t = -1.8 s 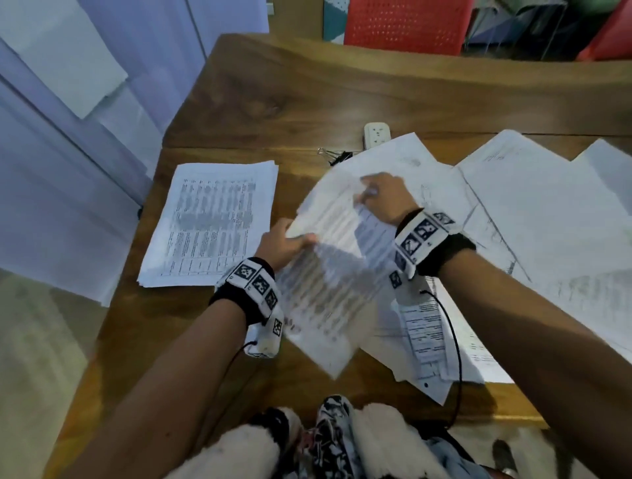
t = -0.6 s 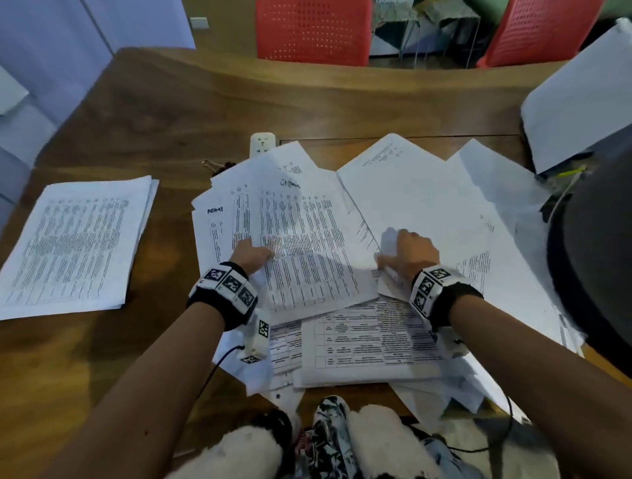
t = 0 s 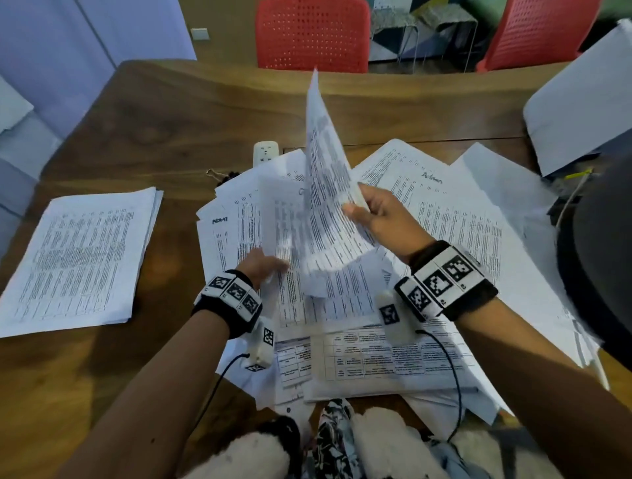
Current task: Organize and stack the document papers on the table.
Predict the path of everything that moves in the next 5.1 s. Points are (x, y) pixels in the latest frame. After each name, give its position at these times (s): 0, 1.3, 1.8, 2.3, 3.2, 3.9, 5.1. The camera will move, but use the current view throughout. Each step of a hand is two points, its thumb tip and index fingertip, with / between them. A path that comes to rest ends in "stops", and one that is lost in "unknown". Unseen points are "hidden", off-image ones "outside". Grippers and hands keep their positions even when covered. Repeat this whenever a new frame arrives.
bunch of printed sheets: (316, 257) (359, 249) (364, 243) (386, 233) (375, 113) (282, 151) (297, 225)
left hand: (286, 269)/(285, 268) (300, 248)/(296, 245) (301, 220)/(306, 232) (349, 228)/(335, 205) (316, 143)/(307, 135) (244, 166)/(241, 172) (226, 260)/(226, 267)
right hand: (341, 204)/(335, 214) (492, 228)/(495, 232) (430, 193)/(430, 185) (439, 229)/(479, 250) (432, 140)/(451, 121) (365, 302)/(373, 277) (347, 182)/(345, 182)

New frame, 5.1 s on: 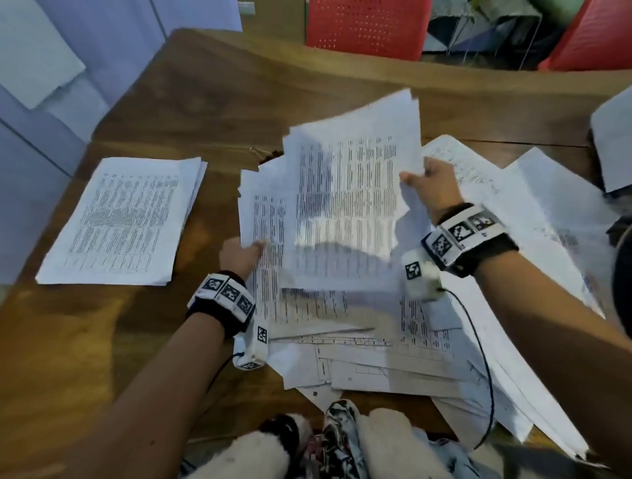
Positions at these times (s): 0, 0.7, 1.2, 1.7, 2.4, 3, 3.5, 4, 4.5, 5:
bunch of printed sheets: (341, 212) (300, 241) (322, 239) (296, 225) (389, 96) (364, 174) (371, 174) (338, 202) (301, 193) (183, 106)
left hand: (265, 239)/(264, 246) (274, 254)/(243, 242) (286, 246)/(267, 224) (259, 201)/(237, 223) (323, 87)/(328, 70) (306, 130)/(309, 125) (317, 138)/(315, 128) (300, 166)/(306, 167) (269, 147)/(276, 137) (144, 153)/(143, 161)
right hand: (400, 175)/(397, 174) (329, 237)/(329, 209) (364, 252)/(368, 228) (325, 251)/(334, 218) (462, 146)/(481, 95) (461, 151)/(474, 85) (454, 168)/(461, 142) (378, 127)/(369, 64) (346, 138)/(318, 132) (244, 122)/(240, 132)

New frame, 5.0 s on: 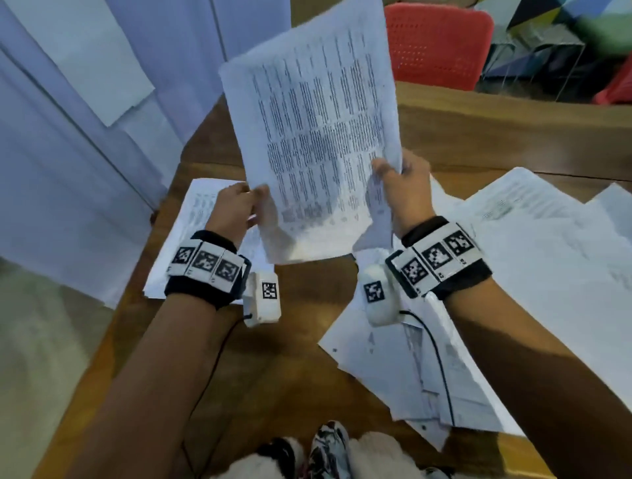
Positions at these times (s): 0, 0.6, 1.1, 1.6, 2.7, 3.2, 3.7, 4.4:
bunch of printed sheets: (316, 143) (228, 230) (233, 238) (216, 239) stops
bunch of printed sheets: hidden hidden hidden hidden (495, 275) (455, 292) (437, 285) (478, 258)
left hand: (271, 183)/(269, 191) (171, 235)/(173, 234) (185, 253)/(164, 242) (273, 238)/(268, 230) (420, 274)/(412, 284) (430, 243)/(412, 282) (406, 277)/(369, 272) (407, 260)/(380, 269)
right hand: (377, 161)/(384, 173) (262, 253)/(273, 243) (255, 271)/(277, 256) (365, 245)/(374, 232) (566, 212)/(568, 206) (497, 264)/(506, 261) (542, 291)/(599, 289) (557, 230)/(552, 228)

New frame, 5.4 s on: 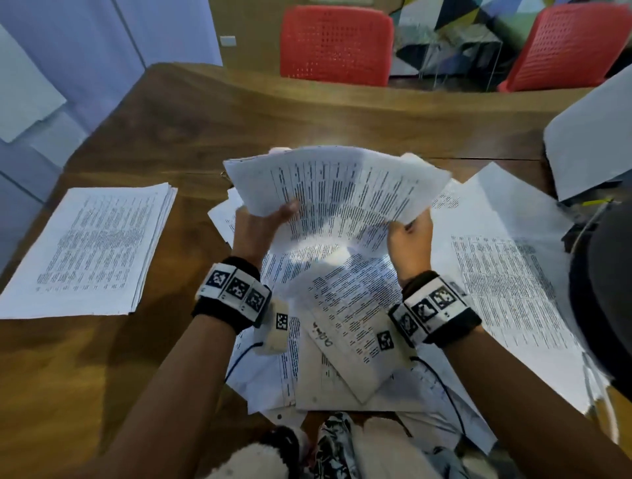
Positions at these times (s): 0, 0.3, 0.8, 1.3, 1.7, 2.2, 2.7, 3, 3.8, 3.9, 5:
bunch of printed sheets: (338, 202) (334, 186) (283, 203) (187, 163) (122, 172) (103, 239) (112, 247) (94, 248) stops
bunch of printed sheets: hidden hidden hidden hidden hidden (290, 235) (290, 235) (290, 235) (315, 253) (318, 252) (327, 267)
left hand: (305, 205)/(292, 187) (293, 194)/(280, 181) (240, 173)/(239, 184) (96, 135)/(38, 106) (60, 204)/(65, 208) (21, 253)/(31, 252) (56, 268)/(19, 250) (158, 224)/(156, 220) (272, 275)/(251, 261) (274, 273)/(268, 263) (285, 244)/(274, 247)
right hand: (392, 224)/(394, 194) (388, 215)/(389, 186) (303, 144)/(292, 65) (219, 131)/(231, 154) (159, 195)/(165, 194) (137, 273)/(141, 270) (140, 273)/(158, 265) (222, 254)/(237, 237) (360, 258)/(357, 267) (376, 239)/(376, 226) (400, 273)/(430, 252)

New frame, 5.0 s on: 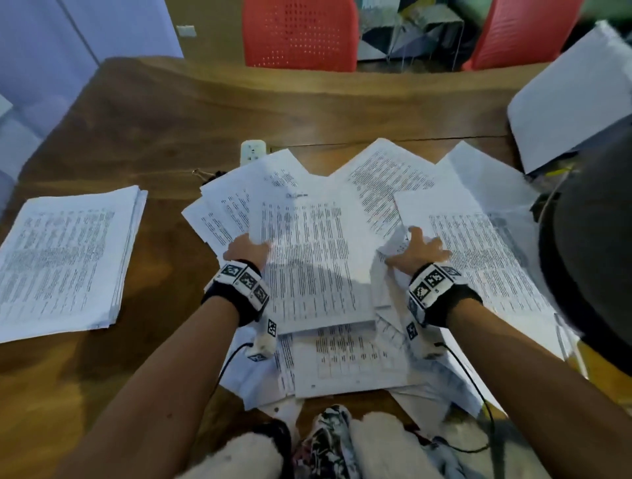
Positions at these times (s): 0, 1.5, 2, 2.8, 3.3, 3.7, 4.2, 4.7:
bunch of printed sheets: (311, 257) (344, 253) (333, 266) (293, 250) (304, 250) (316, 253) (311, 223) (311, 164)
left hand: (267, 238)/(256, 242) (284, 250)/(283, 255) (271, 251)/(268, 261) (256, 241)/(256, 247) (260, 236)/(258, 243) (256, 233)/(259, 255) (268, 226)/(269, 210) (264, 158)/(256, 150)
right hand: (383, 256)/(410, 233) (411, 234)/(434, 231) (376, 200)/(367, 183) (360, 226)/(364, 213) (395, 148)/(390, 150) (385, 160)/(386, 168) (356, 228)/(372, 217) (376, 175)/(396, 149)

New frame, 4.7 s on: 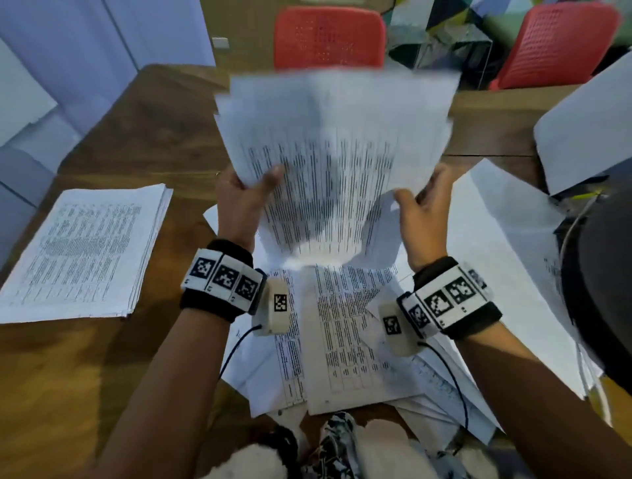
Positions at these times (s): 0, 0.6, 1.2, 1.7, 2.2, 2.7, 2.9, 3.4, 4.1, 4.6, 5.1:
bunch of printed sheets: (331, 173) (328, 203) (179, 156) (54, 219) (83, 248) stops
bunch of printed sheets: hidden hidden hidden (314, 284) (314, 284) (314, 284) (314, 284) (278, 297) (295, 249) (312, 261) (310, 260)
printed table sheets: hidden hidden (311, 202) (311, 202) (311, 202) (311, 202) (311, 202) (311, 202) (311, 202) (276, 192) (271, 109)
left hand: (287, 165)/(279, 156) (287, 212)/(274, 199) (131, 168)/(121, 162) outside (39, 250)/(26, 248) (106, 236)/(96, 228) (189, 242)/(186, 251) (244, 243)/(245, 237) (259, 224)/(259, 218) (246, 223)/(243, 230) (210, 81)/(214, 84)
right hand: (395, 187)/(417, 163) (392, 218)/(390, 195) (270, 205)/(266, 213) (131, 260)/(127, 262) (128, 279)/(147, 262) (208, 246)/(228, 228) (258, 276)/(288, 248) (331, 251)/(337, 261) (328, 231)/(354, 226) (356, 253)/(349, 246) (356, 246)/(354, 239)

